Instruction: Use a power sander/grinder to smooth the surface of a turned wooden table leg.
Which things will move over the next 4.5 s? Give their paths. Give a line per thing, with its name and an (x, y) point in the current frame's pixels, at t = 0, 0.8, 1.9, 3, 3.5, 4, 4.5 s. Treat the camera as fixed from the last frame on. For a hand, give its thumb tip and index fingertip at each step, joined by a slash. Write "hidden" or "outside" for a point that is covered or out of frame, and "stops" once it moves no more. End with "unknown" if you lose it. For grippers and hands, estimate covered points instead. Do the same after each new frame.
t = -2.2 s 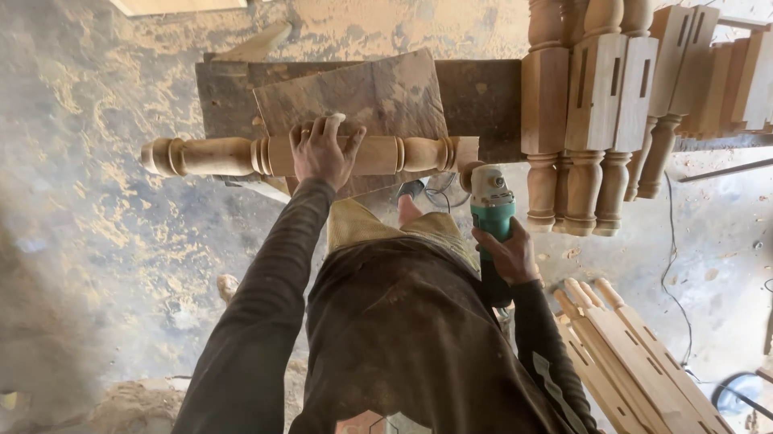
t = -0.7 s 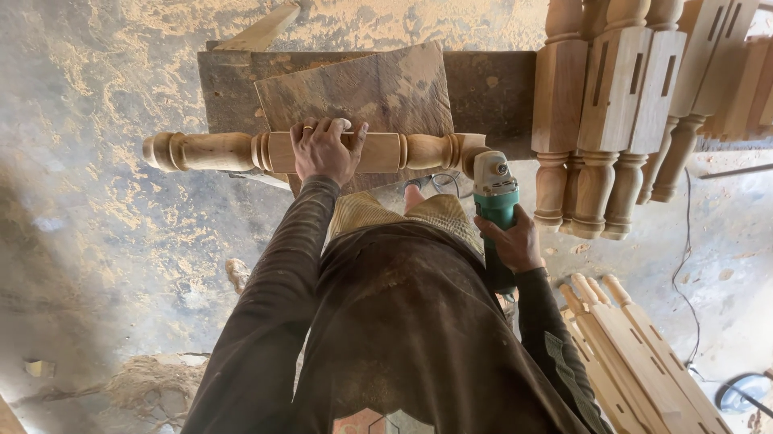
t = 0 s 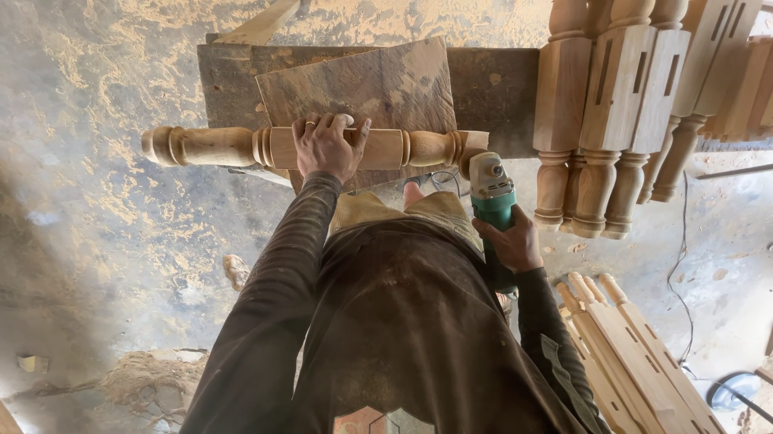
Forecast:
green angle grinder: (493, 207) (502, 191) (498, 176) (504, 178) (514, 182) (518, 204) (457, 210)
turned wooden table leg: (316, 148) (318, 147) (319, 147) (320, 145) (320, 145) (320, 138) (336, 143)
left hand: (368, 121)/(347, 127) (367, 120)/(346, 127) (367, 120)/(346, 127) (366, 119)/(346, 127) (367, 118)/(347, 125) (368, 115)/(349, 115) (466, 223)/(468, 216)
right hand: (476, 223)/(491, 212) (485, 207)/(498, 199) (480, 192)/(491, 184) (484, 193)/(495, 186) (492, 196)/(501, 190) (496, 217)/(504, 209) (447, 228)/(460, 219)

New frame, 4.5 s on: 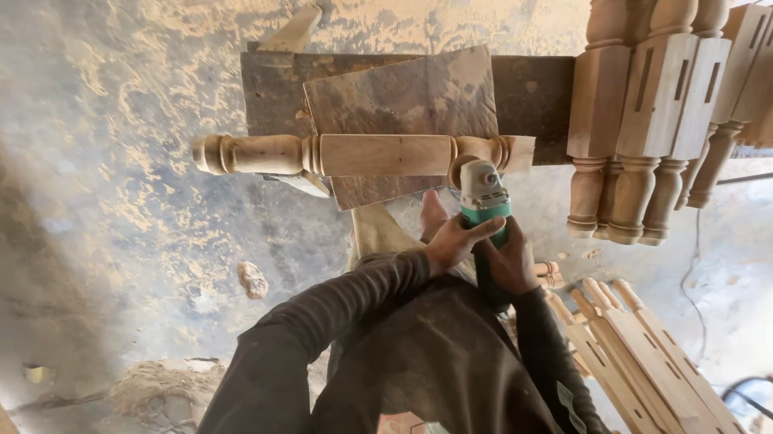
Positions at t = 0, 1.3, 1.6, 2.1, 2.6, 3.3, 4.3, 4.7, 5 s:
green angle grinder: (487, 216) (368, 196) (407, 206) (464, 218) (428, 212) (370, 209) (470, 216) (449, 201) (400, 198)
left hand: (499, 228)/(495, 222) (382, 203)/(386, 195) (423, 214)/(426, 204) (478, 236)/(474, 226) (442, 226)/(441, 215) (384, 214)/(383, 202) (486, 233)/(478, 221) (465, 216)/(462, 211) (416, 209)/(416, 198)
right hand: (478, 234)/(489, 225) (370, 218)/(377, 197) (404, 225)/(414, 206) (456, 235)/(464, 224) (423, 231)/(429, 213) (375, 229)/(380, 204) (464, 232)/(472, 223) (443, 221)/(448, 206) (401, 220)/(407, 199)

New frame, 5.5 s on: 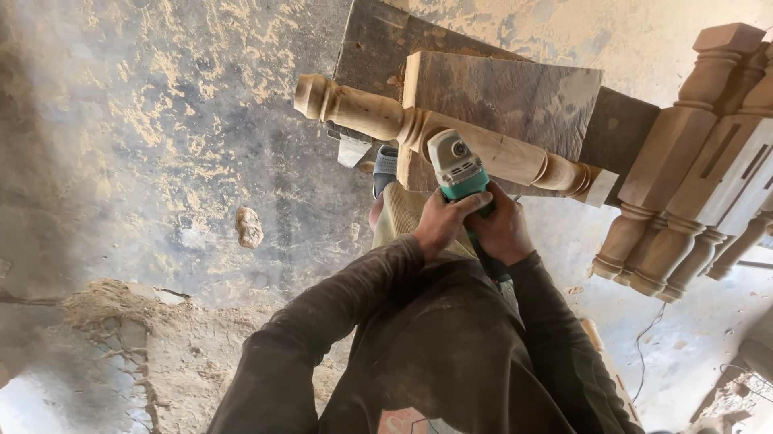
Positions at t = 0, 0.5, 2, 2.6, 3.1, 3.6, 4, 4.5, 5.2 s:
green angle grinder: (465, 184) (537, 220) (458, 173) (547, 217) (562, 209) (509, 184) (464, 167) (533, 198) (639, 250)
left hand: (484, 195)/(479, 189) (554, 235)/(548, 224) (479, 185)/(474, 179) (563, 233)/(553, 225) (576, 230)/(558, 225) (527, 203)/(512, 196) (481, 178)/(475, 174) (551, 211)/(536, 205) (564, 169)/(547, 154)
right hand: (465, 209)/(473, 178) (531, 239)/(540, 226) (459, 197)/(467, 169) (538, 236)/(547, 224) (553, 228)/(557, 219) (502, 209)/(511, 189) (463, 193)/(471, 173) (526, 219)/(536, 203) (628, 255)/(623, 249)

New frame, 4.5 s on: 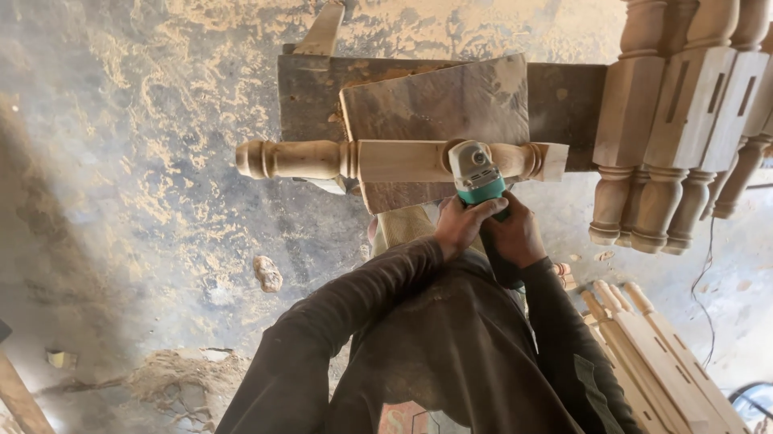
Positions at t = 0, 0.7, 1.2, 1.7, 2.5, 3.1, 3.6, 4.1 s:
green angle grinder: (482, 193) (605, 215) (610, 188) (618, 186) (610, 200) (613, 185) (616, 180) (626, 200)
turned wooden table leg: (402, 160) (401, 155) (395, 154) (393, 155) (387, 152) stops
left hand: (499, 201)/(491, 198) (497, 160)/(479, 150) (465, 133)/(442, 138) (467, 133)/(445, 142) (465, 129)/(443, 140) stops
right hand: (480, 214)/(488, 196) (593, 223)/(591, 217) (605, 199)/(606, 194) (614, 199)/(614, 192) (606, 214)/(606, 196) (606, 201)/(610, 189) (611, 196)/(612, 187) (617, 214)/(622, 203)

